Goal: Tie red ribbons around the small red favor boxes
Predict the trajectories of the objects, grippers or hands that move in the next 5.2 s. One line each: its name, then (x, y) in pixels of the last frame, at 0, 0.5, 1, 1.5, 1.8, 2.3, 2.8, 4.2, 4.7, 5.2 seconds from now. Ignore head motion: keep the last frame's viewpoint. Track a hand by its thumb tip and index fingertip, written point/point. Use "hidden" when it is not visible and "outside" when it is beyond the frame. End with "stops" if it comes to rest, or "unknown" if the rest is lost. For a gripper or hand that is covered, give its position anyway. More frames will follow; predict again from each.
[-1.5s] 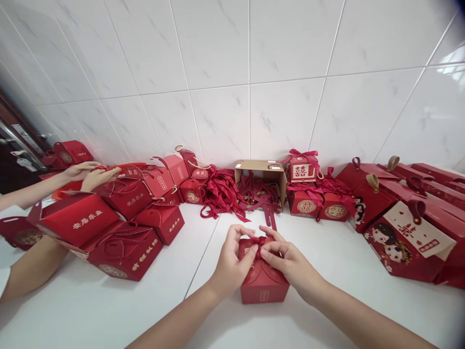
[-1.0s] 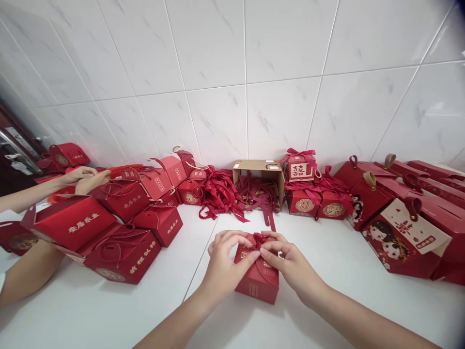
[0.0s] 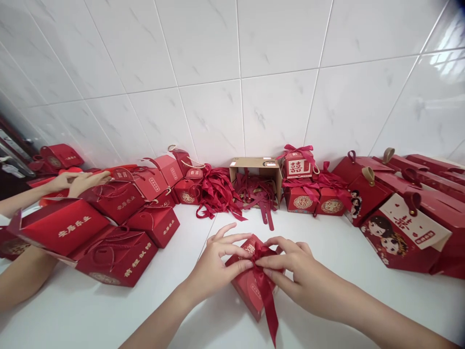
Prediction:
small red favor box with printed label: (254, 277) (256, 282) (254, 284) (252, 285) (252, 283) (253, 285) (254, 287) (256, 282) stops
red satin ribbon bow: (258, 258) (257, 267) (255, 269) (255, 267) (256, 263) (252, 268) (253, 271) (257, 264) (255, 263) (253, 267)
left hand: (251, 263)/(254, 261) (250, 262)/(251, 273) (248, 261)/(249, 275) (250, 267)/(248, 279) (249, 266)/(247, 276) (238, 263)/(242, 264) (251, 282)/(244, 276) (253, 261)/(240, 266) (255, 263)/(243, 277) (256, 274)/(250, 263)
right hand: (266, 268)/(252, 278) (274, 275)/(266, 282) (295, 298)/(299, 305) (258, 257)/(264, 252) (266, 256)/(264, 257) (270, 274)/(245, 286) (268, 279)/(246, 293) (270, 272)/(249, 288) (266, 248)/(266, 249) (266, 246)/(272, 247)

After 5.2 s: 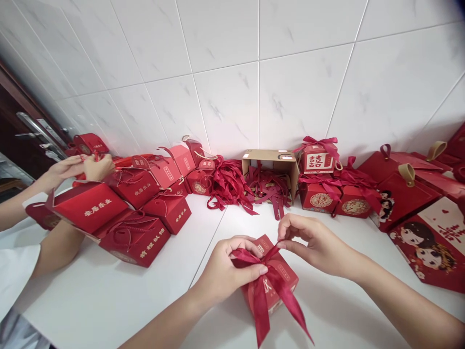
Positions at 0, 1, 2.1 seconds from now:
small red favor box with printed label: (269, 277) (266, 277) (257, 276)
red satin ribbon bow: (263, 262) (253, 257) (238, 261)
left hand: (265, 269)/(260, 258) (260, 264)/(247, 281) (255, 259)/(255, 264)
right hand: (279, 242)/(285, 243) (272, 244)/(280, 251) (276, 239)/(284, 248)

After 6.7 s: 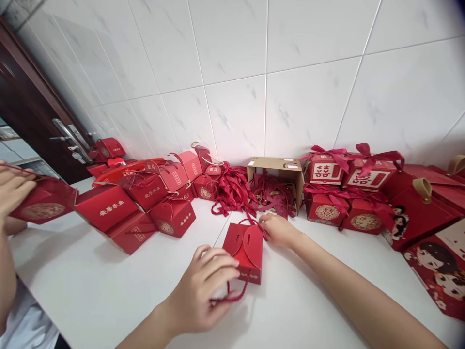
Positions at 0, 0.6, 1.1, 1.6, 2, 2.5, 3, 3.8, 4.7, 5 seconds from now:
long red satin ribbon: (256, 222) (263, 230) (271, 186) (323, 286) (308, 285) (306, 286) (301, 282) (297, 279) (274, 251) (266, 239)
left hand: (229, 292)/(239, 280) (246, 222)/(254, 228) (255, 230)/(245, 236) (246, 217)/(248, 219) (247, 237)/(253, 233) (252, 240)/(256, 239) (254, 240)/(258, 238) (253, 238)/(255, 239) (246, 233)/(244, 220) (236, 227)/(238, 232)
right hand: (265, 231)/(262, 235) (259, 235)/(253, 237) (293, 175)/(293, 169) (348, 177)/(343, 167) (262, 226)/(266, 227) (268, 226)/(262, 219) (268, 225)/(259, 218) (266, 230)/(253, 224) (263, 212)/(265, 224) (283, 205)/(286, 215)

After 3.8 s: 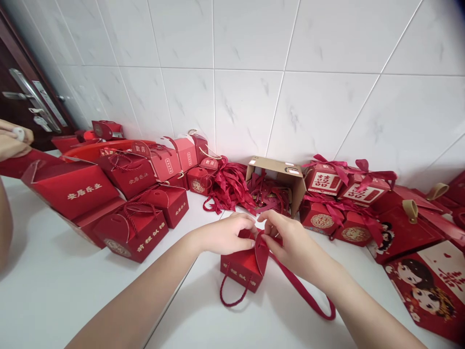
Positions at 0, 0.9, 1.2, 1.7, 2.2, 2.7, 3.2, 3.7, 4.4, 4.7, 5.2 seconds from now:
small red favor box with rope handle: (245, 261) (249, 256) (250, 256) (257, 263) (267, 266) (269, 267) (269, 266) (266, 261) stops
long red satin ribbon: (304, 293) (290, 264) (282, 250) (284, 260) (294, 270) (298, 269) (294, 262) (273, 245) (270, 245) (269, 246) (268, 240)
left hand: (255, 243)/(256, 243) (253, 238)/(248, 222) (239, 229)/(239, 234) (239, 236)/(245, 232) (252, 243)/(253, 236) (248, 235)/(245, 241) (244, 233)/(241, 237) (237, 221)/(232, 222) (250, 236)/(236, 247) (245, 231)/(231, 240) (240, 228)/(226, 239)
right hand: (269, 236)/(257, 227) (280, 218)/(277, 231) (306, 213)/(306, 224) (255, 226)/(252, 232) (251, 234)/(252, 241) (252, 236)/(258, 244) (253, 230)/(255, 237) (294, 235)/(298, 246) (305, 261)/(303, 254) (295, 267)/(297, 258) (301, 241)/(300, 245)

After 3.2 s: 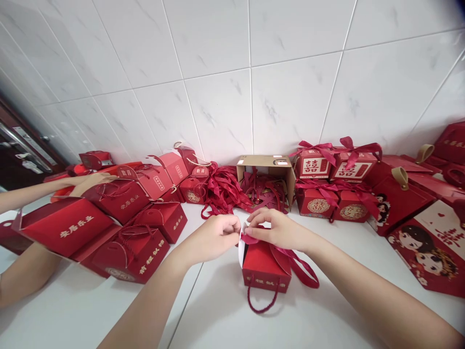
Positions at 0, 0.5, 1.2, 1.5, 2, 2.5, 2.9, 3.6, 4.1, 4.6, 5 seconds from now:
long red satin ribbon: (289, 255) (268, 242) (265, 242) (264, 243) (262, 237) (263, 239) (263, 241) (263, 245) stops
left hand: (237, 236)/(235, 241) (231, 225)/(227, 227) (243, 238)/(232, 251) (238, 233)/(227, 245) (234, 232)/(222, 245) (233, 235)/(221, 249) (235, 238)/(220, 251) (233, 242)/(223, 251) (234, 239)/(225, 250) (237, 246)/(228, 255) (237, 249)/(228, 259)
right hand: (245, 231)/(250, 237) (286, 228)/(293, 238) (300, 252)/(298, 244) (291, 260)/(293, 249) (292, 233)/(294, 237) (292, 227)/(302, 244) (296, 234)/(313, 254) (298, 249)/(307, 260) (292, 243)/(301, 253) (294, 245)/(303, 255) (291, 248)/(302, 260)

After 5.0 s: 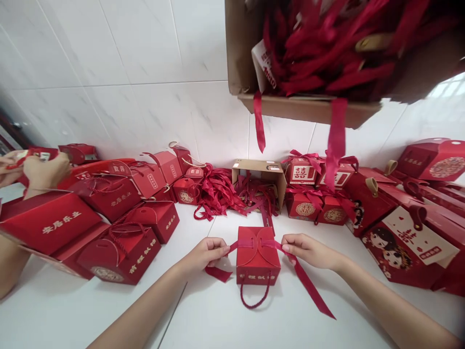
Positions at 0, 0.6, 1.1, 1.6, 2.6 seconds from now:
small red favor box with rope handle: (258, 256) (271, 316) (269, 318) (269, 317) (266, 320)
heap of red ribbons and tags: hidden (223, 240) (223, 240) (223, 240) (232, 237)
left hand: (232, 247)/(222, 258) (237, 348)/(244, 321) outside/(247, 339) outside/(246, 342) (220, 239)/(218, 229)
right hand: (282, 246)/(291, 258) outside/(291, 328) outside/(302, 333) outside/(301, 338) (259, 232)/(250, 208)

